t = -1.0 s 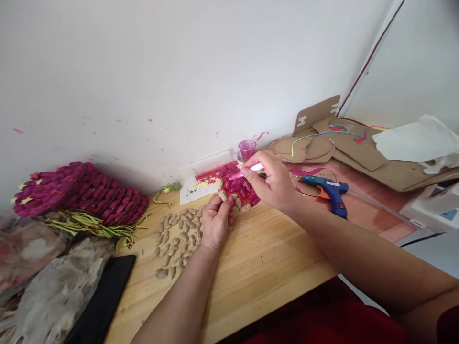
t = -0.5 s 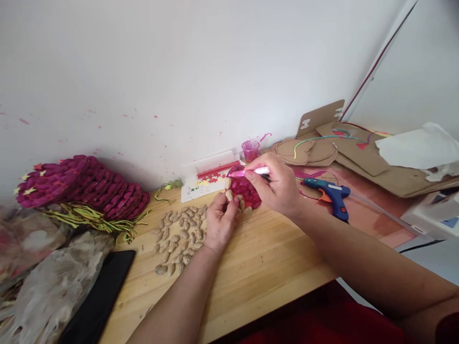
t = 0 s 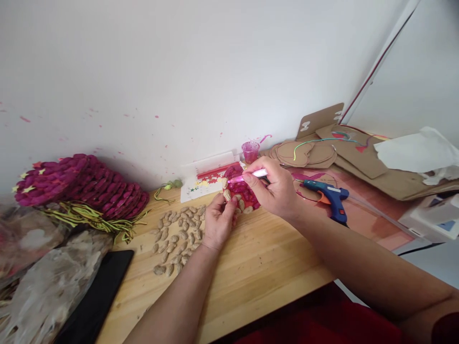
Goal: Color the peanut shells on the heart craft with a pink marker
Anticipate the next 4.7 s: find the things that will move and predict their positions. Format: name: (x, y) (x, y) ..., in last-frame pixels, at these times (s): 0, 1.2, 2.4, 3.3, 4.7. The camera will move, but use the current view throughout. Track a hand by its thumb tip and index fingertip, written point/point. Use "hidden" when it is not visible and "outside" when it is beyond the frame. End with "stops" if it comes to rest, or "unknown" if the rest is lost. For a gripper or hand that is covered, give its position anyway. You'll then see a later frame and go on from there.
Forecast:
pink marker with white barrel: (248, 176) (261, 158) (251, 141) (246, 167) (246, 174)
partly pink peanut-shell heart craft: (242, 189) (240, 184) (239, 180) (246, 192) (246, 194)
left hand: (238, 196)/(237, 201) (234, 191)/(233, 198) (231, 188)/(229, 195) (233, 191)/(231, 196) (237, 192)/(235, 195)
right hand: (246, 173)/(247, 176) (260, 150)/(262, 155) (245, 145)/(249, 147) (240, 164)/(245, 166) (241, 176)/(240, 178)

